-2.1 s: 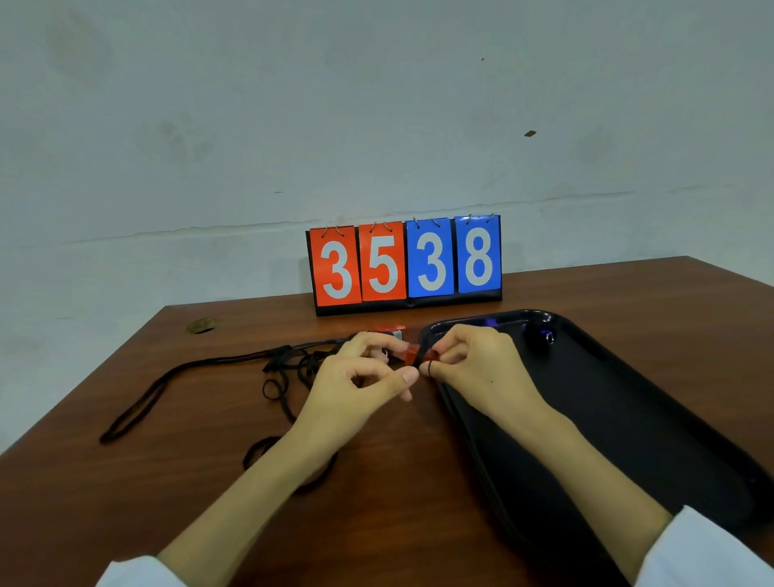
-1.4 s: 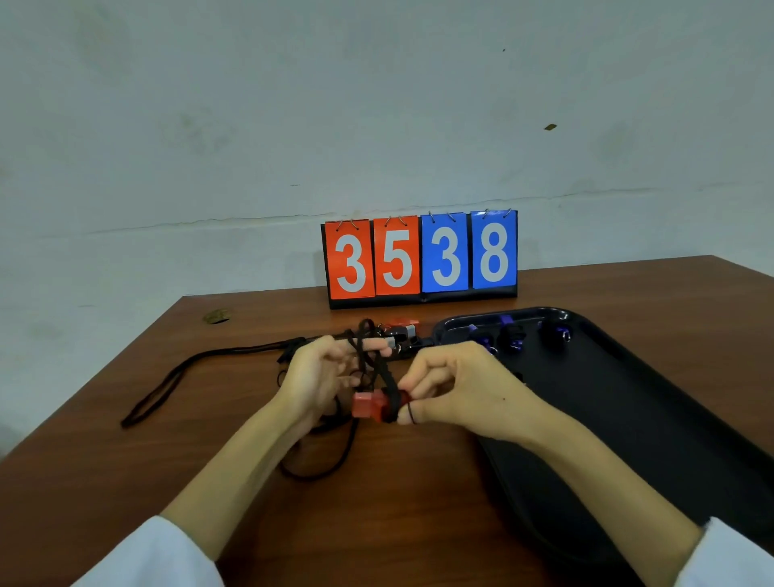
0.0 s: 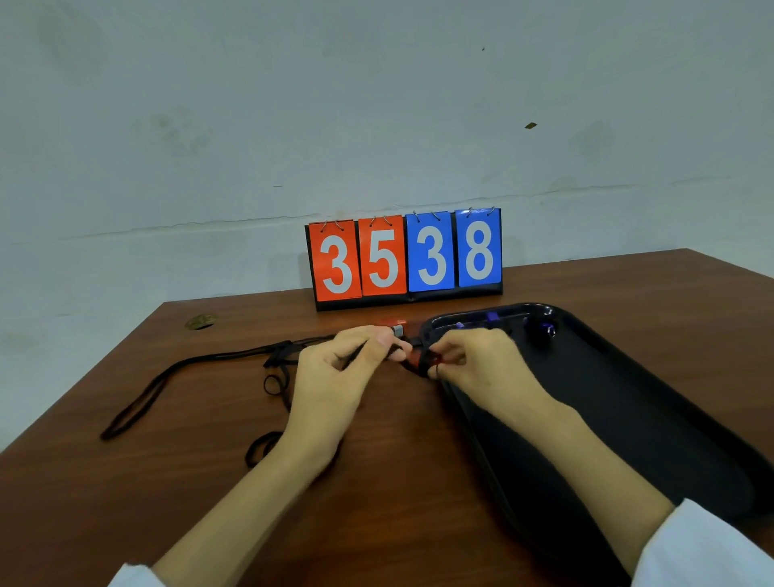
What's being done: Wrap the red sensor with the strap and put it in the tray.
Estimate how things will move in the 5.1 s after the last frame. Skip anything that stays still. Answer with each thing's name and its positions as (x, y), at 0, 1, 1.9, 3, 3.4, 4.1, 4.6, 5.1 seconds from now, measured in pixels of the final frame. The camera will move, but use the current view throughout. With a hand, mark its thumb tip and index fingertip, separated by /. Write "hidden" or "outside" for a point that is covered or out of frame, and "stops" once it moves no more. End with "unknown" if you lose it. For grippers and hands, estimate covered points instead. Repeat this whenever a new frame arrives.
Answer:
red whistle-like sensor with black strap: (420, 359) (401, 330) (392, 376) (392, 359) (388, 360) (409, 392) (549, 351) (550, 365)
left hand: (386, 331)/(410, 351) (387, 365)/(402, 368) (385, 360)/(401, 363) (382, 365)/(395, 371) (380, 363)/(390, 346) (400, 387)/(408, 383) (521, 346)/(526, 339) (439, 342)/(453, 336)
right hand: (431, 371)/(426, 344) (414, 344)/(413, 320) (399, 388)/(394, 369) (406, 367)/(397, 343) (401, 374)/(395, 352) (428, 391)/(412, 385) (529, 351)/(531, 348) (522, 369)/(544, 360)

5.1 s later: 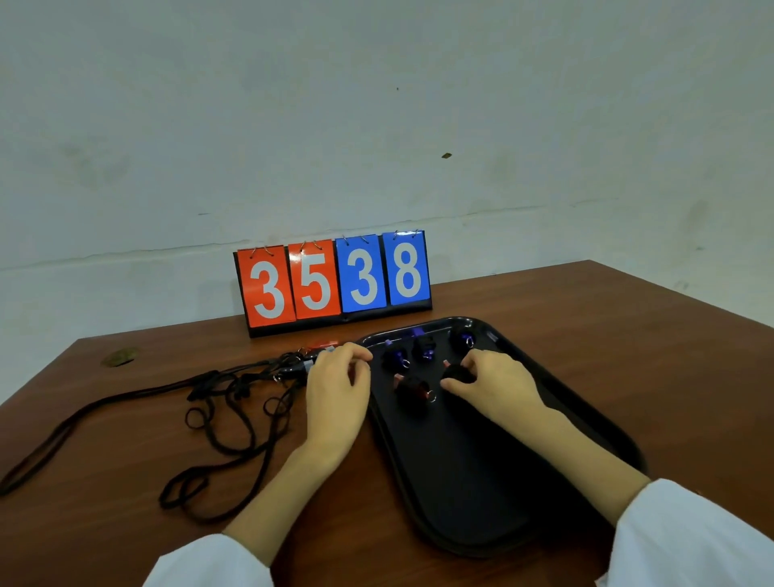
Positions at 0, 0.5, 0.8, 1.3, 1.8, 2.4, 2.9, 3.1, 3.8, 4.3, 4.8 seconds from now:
red whistle-like sensor with black strap: (458, 373) hidden hidden hidden (433, 391) stops
red whistle-like sensor with black strap: (323, 347) (322, 349) (315, 352) (279, 351) (344, 325) (305, 330) (328, 365) (320, 411) (312, 378) (327, 341) (314, 402)
left hand: (361, 360)/(374, 353) (233, 379)/(247, 373) (234, 382)/(248, 378) (265, 364)/(256, 335) (180, 366)/(188, 349) (326, 395)/(331, 347) (296, 394)/(293, 416) (291, 411)/(285, 427) (301, 399)/(316, 383) (306, 387)/(320, 419) (287, 371)/(320, 389)
right hand: (441, 378)/(462, 368) (329, 345)/(336, 346) (314, 340)/(330, 344) (261, 355)/(258, 338) (302, 304)/(303, 331) (280, 350)/(298, 333) (322, 377)/(317, 348) (321, 426)/(314, 408) (308, 395)/(307, 379) (324, 355)/(326, 334) (314, 408)/(307, 385)

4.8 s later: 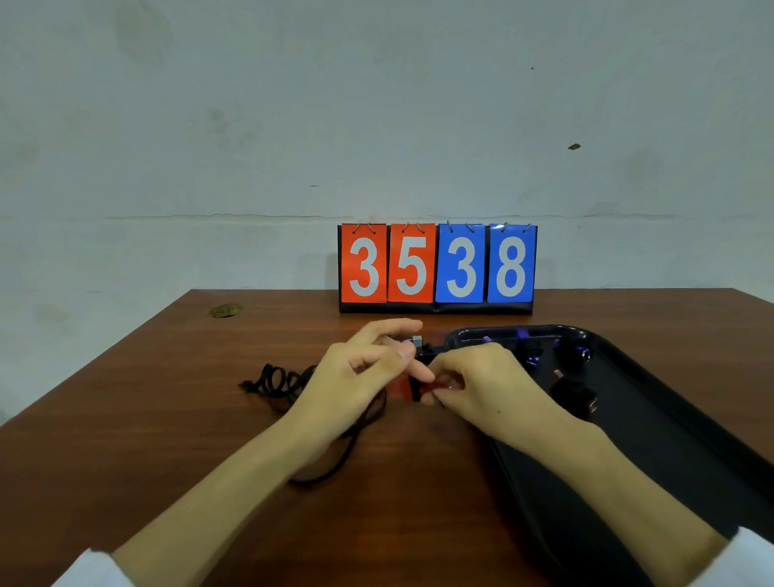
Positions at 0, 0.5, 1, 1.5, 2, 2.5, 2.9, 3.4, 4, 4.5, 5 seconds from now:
red whistle-like sensor with black strap: (414, 386) (370, 417) (395, 355) (407, 348) (439, 321) (414, 383) (370, 433) (423, 319) (435, 356) (391, 392) (400, 361)
left hand: (410, 343)/(437, 370) (328, 321)/(360, 348) (344, 368)/(304, 360) (365, 318)/(423, 349) (425, 376)/(436, 400) (381, 315)/(430, 354) (319, 320)/(364, 323) (399, 374)/(408, 382) (423, 374)/(426, 394) (381, 338)/(415, 362) (404, 380)/(411, 368)
right hand: (417, 391)/(410, 366) (386, 424)/(370, 399) (407, 375)/(403, 349) (415, 365)/(414, 351) (443, 335)/(444, 327) (417, 389)/(413, 364) (379, 433)/(363, 409) (430, 335)/(431, 314) (435, 365)/(438, 345) (403, 405)/(397, 376) (409, 376)/(403, 358)

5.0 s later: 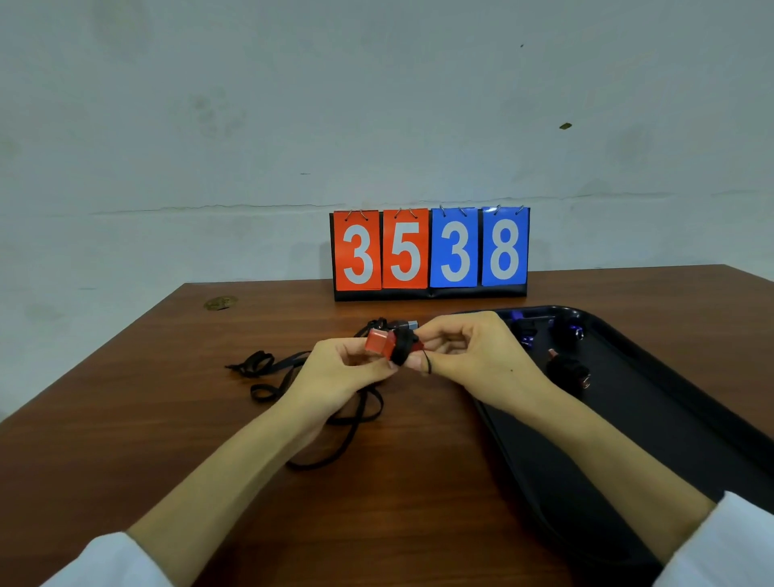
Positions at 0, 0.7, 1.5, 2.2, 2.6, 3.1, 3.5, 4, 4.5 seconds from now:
red whistle-like sensor with black strap: (395, 344) (412, 337) (402, 376) (396, 357) (399, 353) (399, 363) (403, 357) (404, 368) (518, 330)
left hand: (400, 363)/(407, 351) (401, 347)/(402, 347) (401, 361)/(405, 359) (392, 380)/(395, 341) (396, 361)/(392, 343) (392, 356)/(391, 356) (389, 347)/(398, 352) (396, 354)/(400, 361) (385, 337)/(396, 332)
right hand: (404, 358)/(398, 340) (419, 348)/(422, 331) (397, 386)/(397, 367) (419, 348)/(396, 323) (412, 349)/(399, 327) (397, 366)/(392, 333) (399, 362)/(396, 328) (395, 376)/(392, 336) (498, 330)/(500, 310)

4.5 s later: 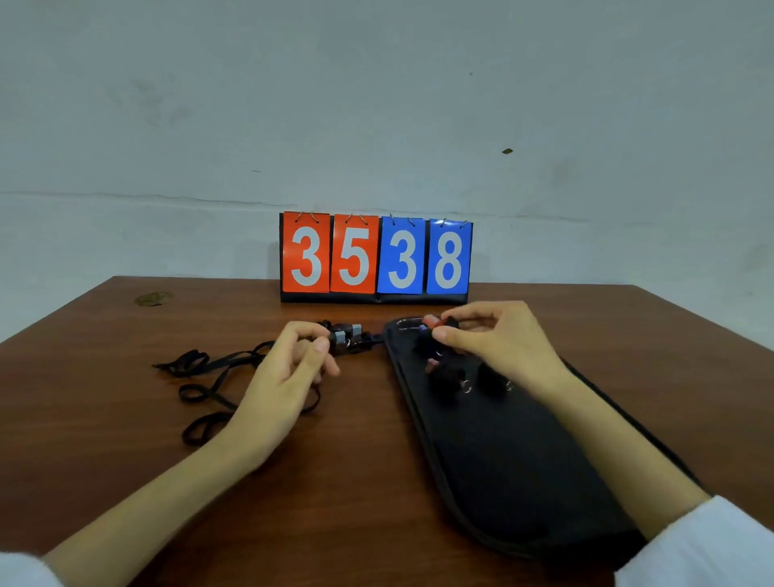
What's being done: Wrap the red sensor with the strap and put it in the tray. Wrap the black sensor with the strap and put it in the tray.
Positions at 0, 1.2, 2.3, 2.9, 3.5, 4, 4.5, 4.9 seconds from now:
red whistle-like sensor with black strap: (445, 332) hidden (537, 368) stops
black whistle-like sensor with black strap: (335, 339) (335, 339) (313, 325) (434, 280) (362, 319) (390, 306) (427, 291) (389, 297)
left hand: (324, 337)/(336, 333) (257, 330)/(271, 319) (327, 335)/(333, 331) (275, 327)/(289, 344) (363, 366)/(365, 332) (343, 347)/(351, 369) (295, 297)/(280, 340) (349, 387)/(363, 331)
right hand: (433, 333)/(436, 315) (455, 308)/(460, 307) (314, 318)/(309, 295) (432, 269)/(417, 261) (347, 310)/(341, 313) (391, 294)/(372, 291) (423, 286)/(410, 283) (382, 300)/(365, 287)

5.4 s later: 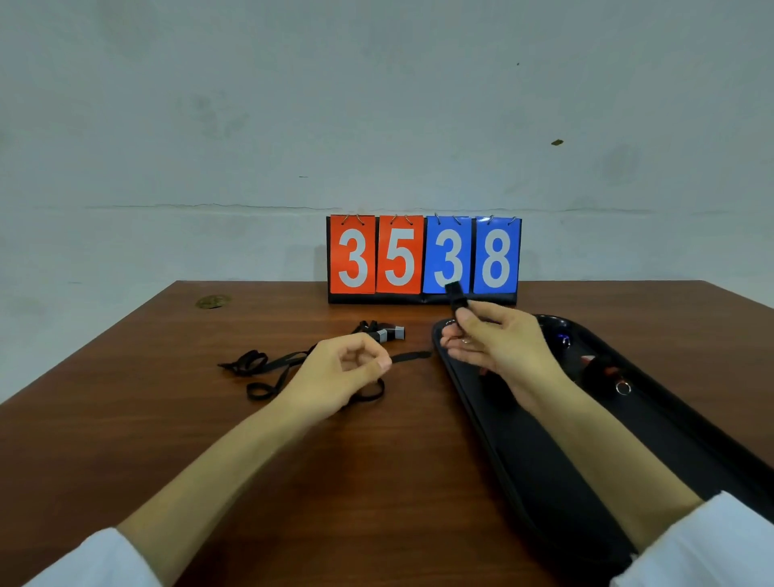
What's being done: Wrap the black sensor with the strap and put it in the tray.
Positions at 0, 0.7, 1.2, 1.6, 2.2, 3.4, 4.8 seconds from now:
black whistle-like sensor with black strap: (458, 303) (399, 347) (423, 315) (405, 376) (391, 364) (427, 317) (417, 318)
left hand: (390, 357)/(393, 366) (391, 361)/(406, 383) (415, 364)/(420, 383) (373, 307)/(408, 344) (338, 330)/(335, 376) (414, 359)/(419, 389) (379, 364)/(398, 356)
right hand: (457, 312)/(453, 301) (412, 357)/(407, 341) (430, 327)/(439, 314) (410, 384)/(407, 363) (407, 377)/(401, 368) (435, 329)/(435, 328) (432, 333)/(420, 326)

